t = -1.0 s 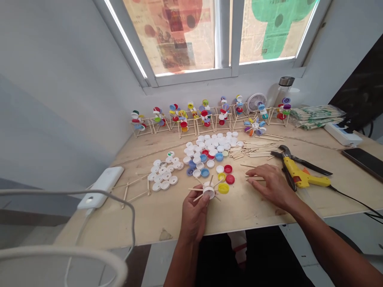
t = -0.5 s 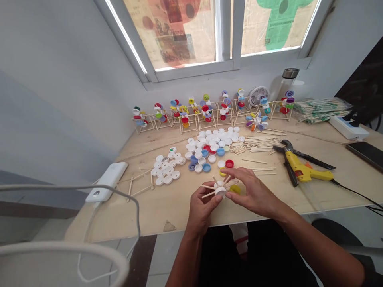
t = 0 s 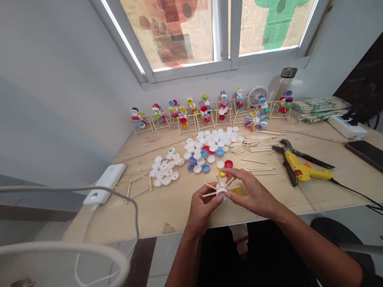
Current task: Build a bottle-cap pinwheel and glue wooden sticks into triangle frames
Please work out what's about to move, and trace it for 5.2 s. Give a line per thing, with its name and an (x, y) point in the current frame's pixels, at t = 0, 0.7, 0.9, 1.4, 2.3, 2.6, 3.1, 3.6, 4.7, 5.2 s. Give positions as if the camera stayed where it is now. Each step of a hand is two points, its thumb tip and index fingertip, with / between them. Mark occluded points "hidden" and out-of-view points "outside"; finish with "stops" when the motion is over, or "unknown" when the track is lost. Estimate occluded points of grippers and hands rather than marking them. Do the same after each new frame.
white bottle-cap pinwheel hub with stick spokes: (221, 190) (225, 194) (223, 190) (212, 186) (212, 188) (212, 188) (212, 187) (211, 188) (211, 187) (215, 186)
red bottle cap: (230, 177) (230, 177) (230, 177) (230, 177) (230, 177) (230, 177) (230, 173) (233, 175) (239, 184) (239, 184)
thin wooden stick: (253, 162) (253, 162) (253, 162) (253, 162) (252, 165) (253, 168) hidden hidden (258, 168) (258, 168)
left hand: (222, 197)/(220, 186) (231, 199)/(228, 193) (226, 196)/(222, 189) (213, 189)/(209, 182) (213, 191)/(208, 182) (213, 191)/(209, 182) (212, 191)/(208, 182) (212, 191)/(208, 183) (213, 191)/(207, 182) (217, 191)/(211, 183)
right hand: (228, 192)/(222, 171) (225, 186)/(225, 191) (261, 161)/(259, 165) (340, 137)/(326, 140) (258, 163)/(258, 167) (257, 164)/(258, 168) (231, 177)/(234, 173) (233, 176)/(231, 170) (302, 175)/(296, 166) (307, 175)/(301, 164)

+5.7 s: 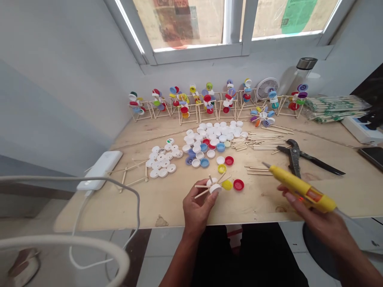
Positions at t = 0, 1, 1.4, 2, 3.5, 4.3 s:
yellow hot glue gun: (302, 189) (254, 208) (253, 207) (253, 207) (254, 205) (312, 182)
right hand: (290, 198)/(281, 186) (247, 211)/(252, 215) (246, 210)/(253, 216) (248, 207)/(255, 215) (250, 206)/(256, 214) (312, 186)/(307, 176)

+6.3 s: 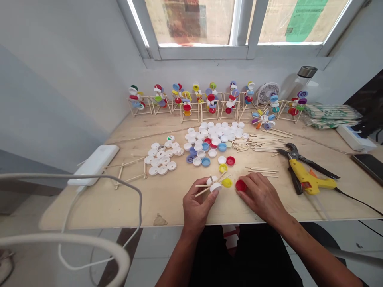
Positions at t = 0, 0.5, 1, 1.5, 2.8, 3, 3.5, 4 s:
white bottle-cap pinwheel hub with stick spokes: (214, 184) (216, 186) (217, 186) (218, 187) (219, 190) (217, 189) (209, 188) (228, 201)
red bottle cap: (241, 186) (246, 180) (237, 178) (235, 180) (239, 186) (236, 185) (227, 182) (252, 205)
left hand: (216, 191)/(211, 181) (218, 191)/(213, 181) (220, 193)/(216, 182) (221, 194)/(216, 182) (223, 196)/(218, 186) (219, 195)/(214, 185) (209, 190)/(208, 184) (230, 209)/(228, 199)
right hand: (240, 190)/(239, 182) (246, 187)/(243, 172) (239, 184)/(232, 173) (236, 186)/(228, 176) (236, 193)/(230, 183) (242, 189)/(234, 175) (256, 185)/(256, 199) (235, 208)/(230, 192)

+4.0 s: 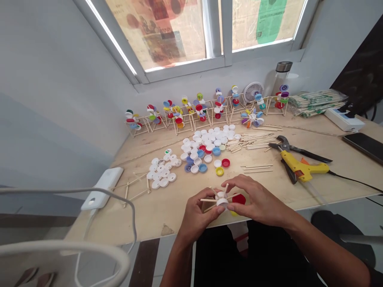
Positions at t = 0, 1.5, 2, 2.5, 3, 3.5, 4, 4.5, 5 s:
white bottle-cap pinwheel hub with stick spokes: (221, 200) (212, 192) (212, 193) (209, 194) (196, 193) (195, 194) (196, 194) (199, 192) (208, 190)
red bottle cap: (239, 200) (228, 190) (228, 192) (226, 192) (213, 190) (212, 190) (213, 190) (215, 189) (224, 186)
white bottle cap: (217, 163) (217, 163) (217, 163) (217, 163) (217, 163) (216, 163) (216, 161) (232, 183) (232, 182)
thin wooden stick: hidden (253, 162) (240, 180) (239, 178) (247, 160) (252, 160) stops
left hand: (224, 208)/(223, 198) (211, 193)/(209, 185) (212, 195)/(210, 185) (209, 197)/(208, 187) (192, 197)/(192, 188) (193, 196)/(195, 187) (195, 197)/(196, 187) (197, 196)/(196, 187) (207, 193)/(205, 185)
right hand: (228, 206)/(222, 191) (255, 161)/(256, 166) (245, 181)/(246, 184) (243, 176)/(244, 181) (249, 161)/(249, 162) (217, 165)/(218, 163) (215, 163)/(215, 160) (233, 185)/(228, 181) (305, 173)/(298, 162)

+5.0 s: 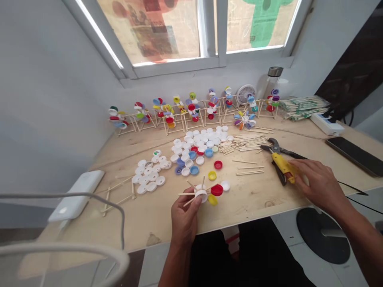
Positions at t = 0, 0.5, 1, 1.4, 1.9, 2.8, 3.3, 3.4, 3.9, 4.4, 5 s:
yellow hot glue gun: (284, 167) (287, 168) (290, 184) (245, 213) (241, 213) (239, 211) (240, 211) (239, 210) (240, 211) (260, 197) (291, 167)
left hand: (200, 197)/(197, 189) (203, 199)/(199, 190) (207, 200)/(201, 190) (207, 200)/(200, 193) (206, 201)/(201, 191) (206, 200)/(200, 189) (207, 200)/(200, 190) (207, 201)/(200, 191) (207, 200)/(200, 190) (204, 199)/(198, 192) (202, 198)/(196, 192)
right hand: (295, 175)/(288, 164) (299, 175)/(288, 164) (281, 189)/(278, 180) (240, 214)/(239, 212) (238, 214)/(239, 215) (240, 209)/(240, 214) (241, 211)/(242, 215) (242, 210)/(243, 215) (242, 210)/(242, 214) (256, 199)/(255, 190) (294, 168)/(287, 164)

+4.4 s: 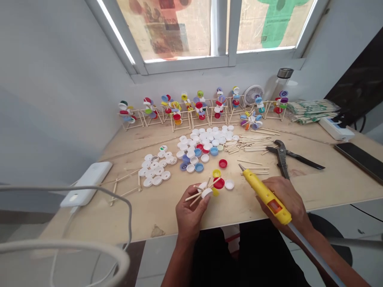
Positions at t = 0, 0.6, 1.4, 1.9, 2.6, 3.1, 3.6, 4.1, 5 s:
white bottle-cap pinwheel hub with stick spokes: (205, 191) (205, 189) (204, 190) (207, 191) (218, 195) (222, 200) (223, 201) (222, 201) (225, 208)
yellow hot glue gun: (267, 197) (297, 170) (291, 172) stops
red bottle cap: (218, 183) (219, 182) (218, 183) (222, 187) (231, 197) (235, 203) (236, 205) (236, 205) (237, 222)
white bottle cap: (229, 185) (229, 185) (229, 185) (233, 181) (236, 190) (238, 195) (238, 196) (238, 196) hidden
left hand: (209, 196)/(202, 189) (207, 195)/(200, 189) (206, 195)/(200, 188) (209, 196)/(204, 185) (221, 202)/(217, 191) (225, 208)/(222, 196) (226, 209)/(223, 197) (225, 207)/(221, 196) (230, 217)/(222, 190)
right hand: (261, 200)/(260, 190) (300, 172)/(293, 167) (253, 193)/(248, 180) (234, 185)/(232, 179) (239, 198)/(231, 186) (239, 202)/(232, 191) (241, 204)/(232, 193) (241, 203)/(233, 192) (231, 212)/(223, 196)

